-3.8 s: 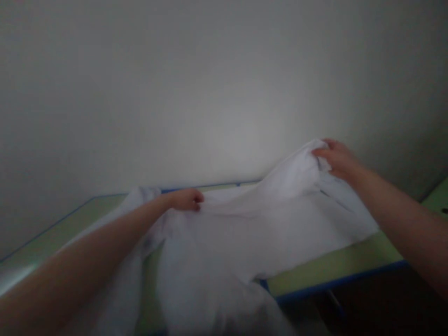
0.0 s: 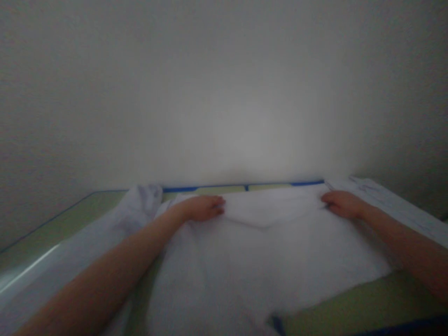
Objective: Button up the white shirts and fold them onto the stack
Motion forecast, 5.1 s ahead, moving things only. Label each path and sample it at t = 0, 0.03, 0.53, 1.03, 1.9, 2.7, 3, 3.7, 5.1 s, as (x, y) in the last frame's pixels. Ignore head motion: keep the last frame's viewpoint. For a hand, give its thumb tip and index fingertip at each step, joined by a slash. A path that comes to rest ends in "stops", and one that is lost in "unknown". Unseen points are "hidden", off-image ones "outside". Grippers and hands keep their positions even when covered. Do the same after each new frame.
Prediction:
white long-sleeved shirt: (258, 254) (258, 254) (255, 255) (253, 255) (255, 249) (254, 251) (255, 251) (254, 250) (249, 240)
left hand: (223, 211)/(226, 204) (221, 210)/(224, 204) (203, 205)/(202, 205) (196, 197)/(195, 200) (197, 195)/(202, 189) (221, 214)/(221, 197) (217, 216)/(219, 198) unknown
right hand: (330, 206)/(323, 202) (327, 204)/(319, 200) (266, 198)/(260, 194) (274, 193)/(274, 192) (308, 189)/(307, 180) (311, 201)/(311, 191) (263, 197)/(264, 187) (300, 200)/(300, 189) (312, 195)/(309, 184)

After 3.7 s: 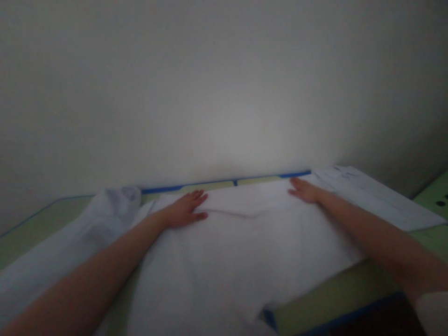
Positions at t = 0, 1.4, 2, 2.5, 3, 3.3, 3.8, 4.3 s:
white long-sleeved shirt: (246, 246) (241, 237) (242, 240) (260, 310) (260, 310) (255, 309) (247, 247) (239, 227)
right hand: (290, 193)/(289, 181) (301, 186)/(298, 176) (311, 197)/(307, 183) (355, 265)/(337, 232) (388, 271)/(371, 248) (387, 253)/(366, 244) unknown

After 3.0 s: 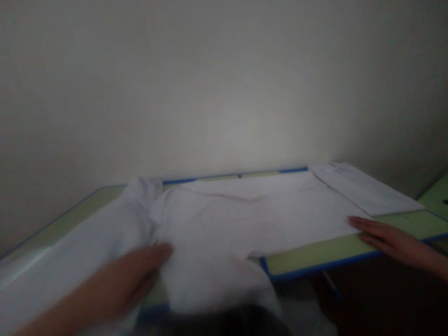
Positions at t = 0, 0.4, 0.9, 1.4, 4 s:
white long-sleeved shirt: (246, 222) (247, 222) (246, 208) (242, 202) (232, 203)
left hand: (152, 279)/(171, 251) (164, 245)/(181, 237) (175, 211)/(178, 214) (185, 198)/(187, 203) (174, 232)/(190, 204)
right hand: (367, 240)/(352, 222) (367, 226)/(351, 221) unknown

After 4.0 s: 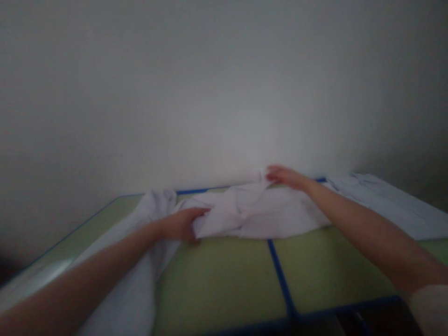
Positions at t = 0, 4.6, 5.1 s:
white long-sleeved shirt: (253, 215) (261, 227) (259, 225)
left hand: (194, 241)/(209, 213) (221, 206)/(214, 212) unknown
right hand: (273, 175)/(268, 171) (349, 224)/(343, 214) (359, 216)/(361, 213)

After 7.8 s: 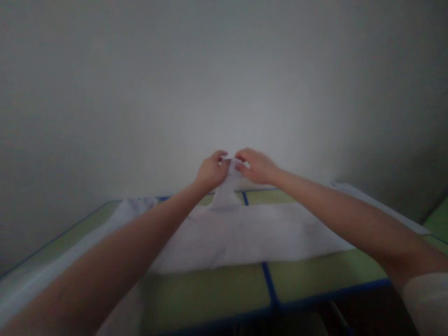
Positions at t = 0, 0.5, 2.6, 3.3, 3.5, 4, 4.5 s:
white long-sleeved shirt: (248, 233) (250, 234) (252, 243) stops
left hand: (228, 161)/(227, 155) (235, 200)/(234, 180) (222, 240)/(222, 231) (245, 217)/(241, 220) (250, 223)/(242, 226) (250, 232)/(261, 221) (254, 279)/(263, 246)
right hand: (237, 170)/(235, 161) (271, 150)/(266, 149) unknown

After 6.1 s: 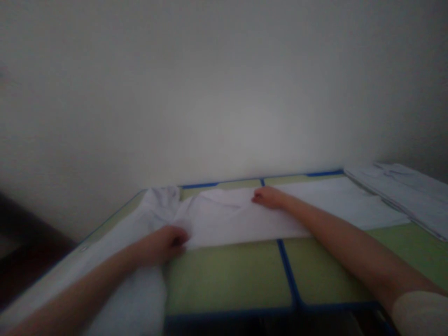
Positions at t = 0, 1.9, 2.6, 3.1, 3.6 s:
white long-sleeved shirt: (266, 215) (263, 216) (270, 226) (279, 235) (304, 218)
left hand: (183, 249)/(181, 251) (296, 224)/(299, 205) (330, 192)/(339, 187) (342, 178)/(354, 178) unknown
right hand: (252, 201)/(257, 201) (361, 203)/(373, 200) (375, 227)/(375, 216) (390, 212)/(381, 204) (392, 188)/(393, 168)

